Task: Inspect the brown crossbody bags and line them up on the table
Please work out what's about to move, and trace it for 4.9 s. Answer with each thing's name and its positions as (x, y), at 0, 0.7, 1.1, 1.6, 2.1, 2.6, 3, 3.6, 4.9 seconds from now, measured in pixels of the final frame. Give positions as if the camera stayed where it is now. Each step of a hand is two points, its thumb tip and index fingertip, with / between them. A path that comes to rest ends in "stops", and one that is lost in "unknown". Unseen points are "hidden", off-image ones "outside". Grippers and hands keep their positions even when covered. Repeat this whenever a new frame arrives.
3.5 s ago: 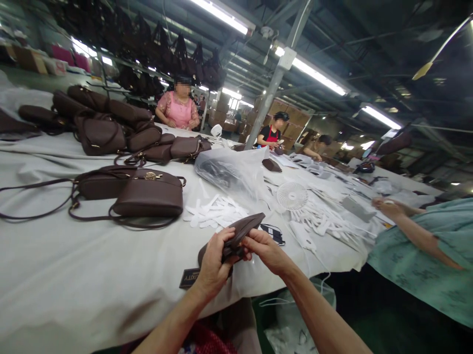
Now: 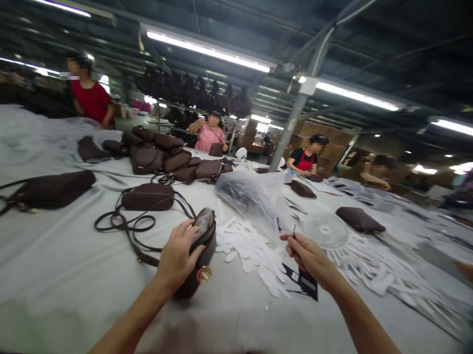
brown crossbody bag with gold charm: (196, 256) (181, 266) (178, 269) (168, 271) (168, 271) (167, 267) (172, 263) (176, 252) (176, 252)
black hang tag: (308, 282) (196, 307) (194, 300) (192, 292) (186, 291) (187, 282) (188, 276) (189, 268) (189, 265)
left hand: (198, 246)/(200, 232) (176, 280)/(184, 248) (165, 278)/(177, 272) (151, 260)/(154, 267) (146, 266)/(154, 261) (155, 269)/(153, 257) (165, 265)/(156, 248) (166, 253)/(161, 236) (157, 240)/(160, 242)
right hand: (283, 239)/(278, 242) (188, 274)/(187, 280) (184, 273)/(188, 280) (181, 265)/(190, 274) (174, 258)/(183, 267) (176, 261)/(180, 267) (177, 255)/(180, 259) (176, 244)/(176, 244) (166, 238)/(169, 246)

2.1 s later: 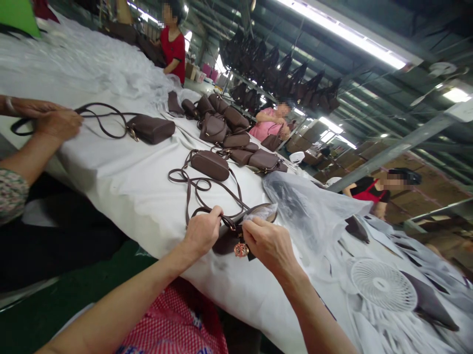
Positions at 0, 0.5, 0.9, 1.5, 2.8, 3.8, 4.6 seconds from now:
brown crossbody bag with gold charm: (238, 232) (236, 229) (237, 227) (240, 220) (242, 221) (246, 223) (246, 223)
black hang tag: (251, 256) (249, 249) (248, 244) (246, 238) (251, 237) (234, 215) (244, 196)
left hand: (217, 218)/(221, 217) (226, 224)/(226, 214) (230, 225)/(228, 209) (231, 216)/(231, 200) (231, 203)/(233, 206) (224, 203)/(224, 200) (228, 202)/(228, 197)
right hand: (247, 225)/(249, 236) (241, 228)/(241, 233) (242, 223)/(242, 227) (240, 213)/(239, 213) (236, 205)/(235, 212) (252, 217)/(244, 203) (243, 196)/(241, 200)

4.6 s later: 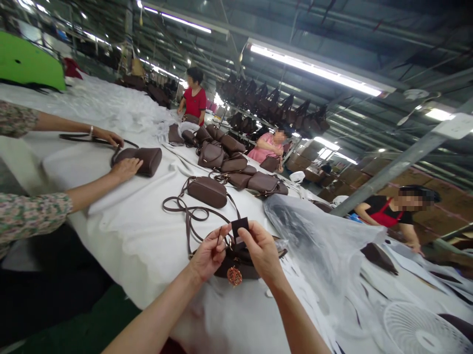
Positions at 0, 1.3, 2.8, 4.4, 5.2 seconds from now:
brown crossbody bag with gold charm: (238, 264) (238, 264) (252, 269) (278, 289) (258, 270)
black hang tag: (240, 230) (239, 263) (244, 351) stops
left hand: (223, 236)/(223, 230) (226, 243)/(222, 249) (228, 231)/(232, 241) (276, 171)/(271, 167) (236, 210)/(228, 214)
right hand: (238, 232)/(236, 236) (229, 247)/(224, 248) (251, 266)/(252, 256) (280, 189)/(276, 184) outside

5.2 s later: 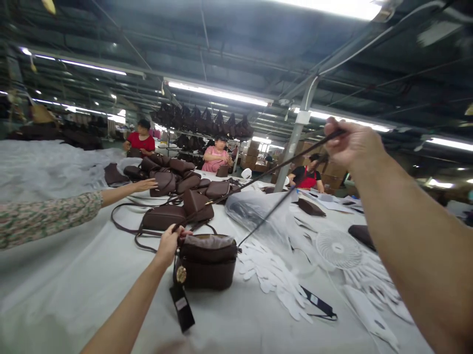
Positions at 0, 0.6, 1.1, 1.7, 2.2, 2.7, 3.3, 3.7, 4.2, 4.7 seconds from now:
brown crossbody bag with gold charm: (207, 263) (228, 278) (226, 278) (222, 278) (222, 275) (220, 275) (218, 278) (219, 276) (219, 274) (224, 275)
black hang tag: (182, 307) (194, 295) (198, 295) (181, 278) (172, 273) (180, 282) stops
left hand: (187, 225)/(184, 232) (228, 234)/(230, 232) (226, 217)/(230, 215) (216, 235)/(219, 230) (227, 203)/(223, 208) (201, 192)/(199, 199) (223, 216)/(219, 217) (232, 216)/(229, 218) (229, 211)/(222, 220) (219, 203)/(218, 208)
right hand: (327, 127)/(324, 126) (443, 201)/(454, 198) (357, 288)/(362, 286) (240, 206)/(237, 207) (242, 209)/(236, 201) unknown

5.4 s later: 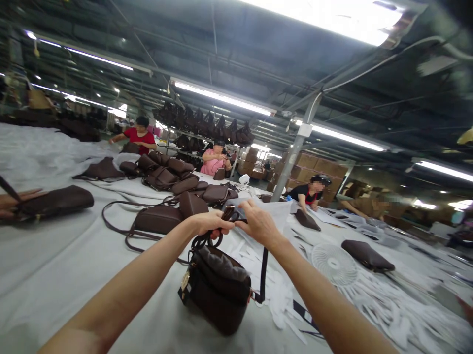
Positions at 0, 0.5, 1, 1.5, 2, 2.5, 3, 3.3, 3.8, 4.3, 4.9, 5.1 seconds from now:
brown crossbody bag with gold charm: (218, 291) (223, 284) (224, 280) (224, 282) (225, 282) (225, 283) (227, 282) (225, 288) (212, 291) stops
black hang tag: (185, 291) (198, 286) (201, 280) (200, 284) (201, 283) (201, 282) (204, 281) (196, 288) (179, 293) (178, 292) (181, 294) (182, 293)
white paper strip: hidden hidden hidden hidden hidden (282, 301) (284, 297) (281, 284) (229, 255) (234, 259) (228, 251) (229, 241)
left hand: (239, 231)/(230, 227) (234, 241)/(235, 237) (227, 236)/(216, 235) (226, 234)/(215, 234) (227, 237)/(216, 235) (227, 236)/(217, 235) (228, 237)/(216, 234) (229, 234)/(219, 233) (221, 225)/(214, 225) (221, 221)/(215, 222) (225, 239)/(232, 215) (227, 242)/(231, 217)
right hand: (237, 221)/(237, 209) (234, 232)/(236, 225) (277, 282)/(281, 284) (284, 292)/(285, 293) (283, 291)/(281, 291) (276, 297)/(283, 300) (281, 285)/(282, 290) (267, 260)/(269, 272) (219, 237)/(217, 238) (229, 239)/(231, 236) (225, 226)/(227, 227) (230, 223)/(232, 226)

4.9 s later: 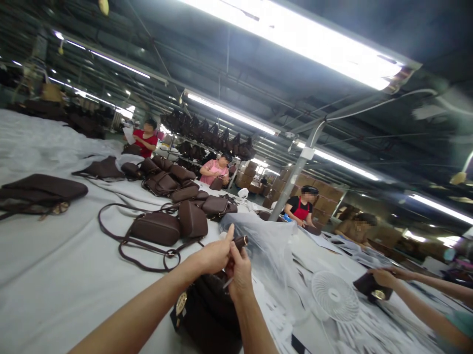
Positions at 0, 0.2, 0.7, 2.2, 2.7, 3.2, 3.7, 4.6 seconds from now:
brown crossbody bag with gold charm: (208, 315) (209, 317) (215, 316) (218, 319) (218, 317) (218, 313) (220, 314) (232, 306)
black hang tag: (177, 317) (178, 315) (180, 314) hidden hidden (184, 310) (187, 310) hidden
white paper strip: (231, 270) (232, 260) (232, 252) (235, 262) (234, 256) (240, 241) (243, 234) (249, 258)
left hand: (228, 257)/(236, 231) (231, 261)/(235, 234) (227, 239)/(224, 249) (231, 256)/(237, 253) (230, 255)/(232, 255) (232, 251)/(230, 256) (236, 258)/(230, 261) (216, 313)/(219, 326)
right hand: (230, 244)/(231, 243) (235, 240)/(235, 243) (226, 255)/(232, 254) (236, 254)/(240, 253) (236, 253)/(239, 254) (245, 232)/(242, 236) (240, 216)/(244, 216) (237, 261)/(240, 265)

